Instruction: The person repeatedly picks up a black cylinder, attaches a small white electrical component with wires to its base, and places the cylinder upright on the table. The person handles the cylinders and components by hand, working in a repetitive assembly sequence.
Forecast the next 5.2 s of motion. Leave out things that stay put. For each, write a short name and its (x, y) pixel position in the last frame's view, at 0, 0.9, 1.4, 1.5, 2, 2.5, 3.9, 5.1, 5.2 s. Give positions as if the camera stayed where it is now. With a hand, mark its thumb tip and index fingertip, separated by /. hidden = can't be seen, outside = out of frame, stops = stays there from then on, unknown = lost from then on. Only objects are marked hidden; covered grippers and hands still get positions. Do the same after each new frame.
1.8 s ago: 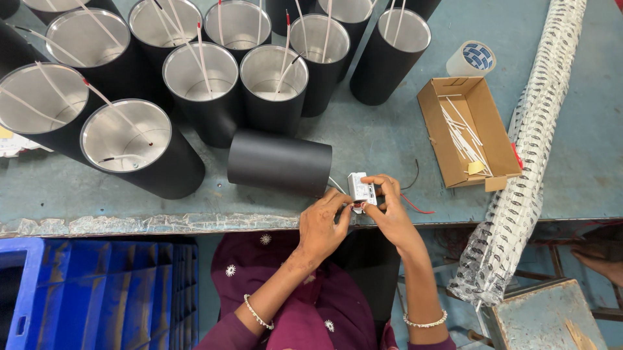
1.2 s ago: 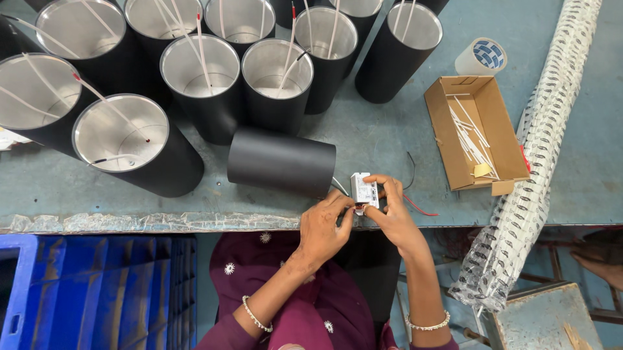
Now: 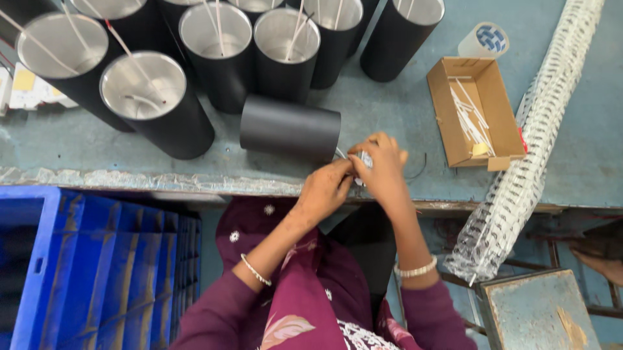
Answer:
left hand: (351, 176)/(355, 171) (346, 179)/(346, 143) (348, 172)/(345, 163) (348, 172)/(344, 164) (351, 178)/(347, 170) (351, 179)/(349, 174) (342, 181)/(346, 169) (348, 187)/(348, 171) (348, 188)/(348, 173)
right hand: (351, 161)/(351, 154) (358, 143)/(358, 140) (359, 169)/(359, 161) (363, 169)/(365, 162) (370, 177)/(377, 157) (365, 179)/(371, 155) (362, 178)/(367, 155) stops

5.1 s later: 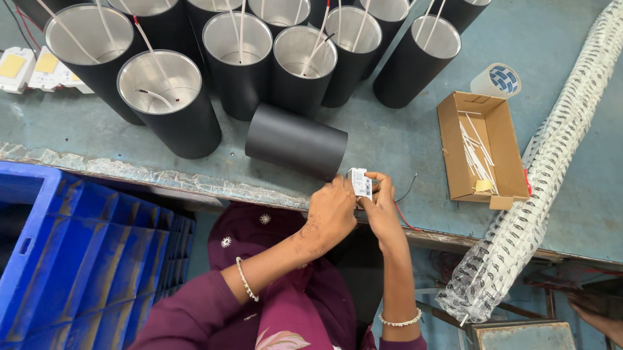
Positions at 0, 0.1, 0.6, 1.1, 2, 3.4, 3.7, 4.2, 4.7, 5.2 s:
left hand: (345, 207)/(347, 190) (345, 208)/(347, 192) (351, 197)/(348, 196) (349, 193)/(347, 190) (352, 123)/(342, 117) (363, 130)/(340, 132) (364, 130)/(341, 131) (357, 131)/(335, 126) stops
right hand: (358, 195)/(366, 175) (358, 196)/(367, 175) (357, 200)/(367, 176) (359, 197)/(368, 174) (361, 194)/(374, 174) (361, 190)/(379, 170) (366, 198)/(385, 181) (307, 215)/(312, 197) (327, 206)/(332, 200) (343, 202)/(351, 207)

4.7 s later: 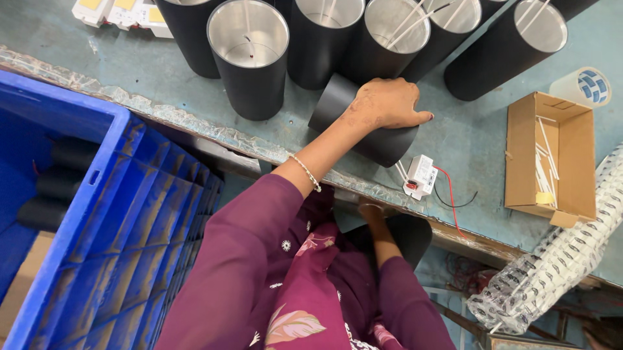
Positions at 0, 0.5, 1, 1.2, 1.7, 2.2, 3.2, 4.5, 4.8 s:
right hand: (360, 194)/(366, 189) (378, 193)/(384, 199) (367, 197)/(372, 197) (367, 197)/(372, 196) (367, 195)/(371, 191) (362, 194)/(366, 187) (364, 190)/(371, 186) stops

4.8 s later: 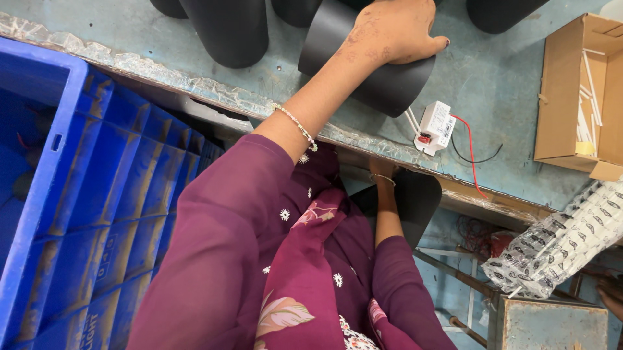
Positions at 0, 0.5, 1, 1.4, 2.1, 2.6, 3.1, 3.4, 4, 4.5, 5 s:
left hand: (441, 45)/(415, 39) (443, 41)/(419, 32) (442, 41)/(420, 31) (443, 41)/(421, 29) (443, 41)/(423, 25) (443, 40)/(425, 22) (442, 41)/(424, 25) (441, 43)/(418, 32) (442, 43)/(417, 27) (444, 46)/(417, 34) (448, 53)/(413, 47)
right hand: (373, 147)/(380, 145) (373, 147)/(380, 144) (372, 147)/(381, 143) (371, 147)/(381, 143) (370, 149)/(380, 145) (369, 151)/(378, 149) (369, 151)/(379, 148) (365, 154)/(373, 151) (360, 153)/(369, 146) (363, 144)/(371, 141) (335, 182)/(336, 170)

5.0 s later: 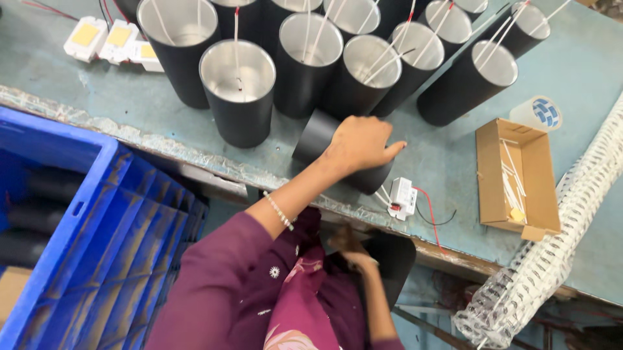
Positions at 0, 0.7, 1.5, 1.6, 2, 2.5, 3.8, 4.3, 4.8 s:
black cylinder housing: (343, 153) (341, 180) (414, 183) (415, 183) (438, 169) (438, 169) (438, 169) (438, 169) (423, 182)
white driver module with wires: (402, 198) (410, 173) (486, 198) (479, 199) (454, 196) (452, 193) (465, 169) (459, 170) (444, 163)
yellow tape backing piece: hidden hidden (459, 199) (455, 201) (431, 200) (428, 195) (516, 195) stops
left hand: (403, 147)/(378, 141) (358, 216)/(382, 152) (414, 217)/(416, 147) (411, 218)/(417, 150) (438, 194)/(448, 173) (437, 178)/(460, 165) (478, 237)/(476, 223) (409, 161)/(404, 148) (407, 155)/(396, 153)
right hand: (323, 242)/(324, 231) (401, 181)/(418, 176) (526, 203)/(501, 176) (517, 203)/(486, 158) (493, 187)/(451, 160) (485, 184)/(452, 158) (495, 162)/(455, 141) (477, 165)/(445, 141) (435, 174)/(449, 153)

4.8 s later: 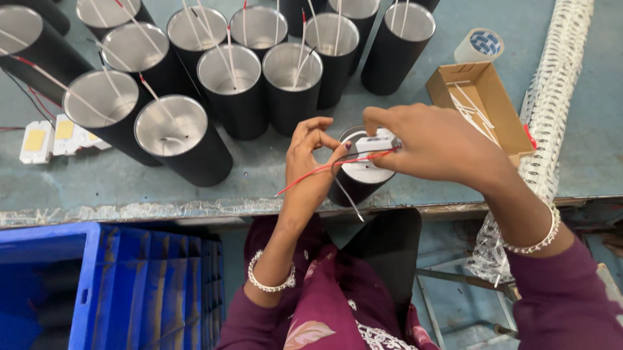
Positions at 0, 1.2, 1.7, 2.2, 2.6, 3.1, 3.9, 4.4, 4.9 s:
black cylinder housing: (358, 173) (357, 167) (362, 186) (358, 183) (353, 185) (264, 207) outside outside outside
white driver module with wires: (376, 147) (361, 152) (366, 185) (360, 191) (360, 173) (265, 196) hidden hidden hidden
white driver module with wires: (36, 142) (36, 142) (36, 142) (36, 142) (36, 142) (36, 142) (36, 142) (35, 128) (127, 185)
left hand: (348, 147)/(338, 148) (370, 201)/(338, 138) (367, 215)/(340, 155) (371, 216)/(337, 158) (368, 220)/(333, 158) (276, 243)/(239, 176) outside (48, 127)/(29, 126) (97, 188)/(138, 187)
right hand: (370, 160)/(379, 136) (360, 158)/(361, 132) (368, 189)/(367, 154) (355, 194)/(353, 168) (356, 184)/(359, 165) (397, 132)/(385, 112) (365, 142)/(362, 141) (362, 140)/(358, 140) (345, 170)/(342, 158)

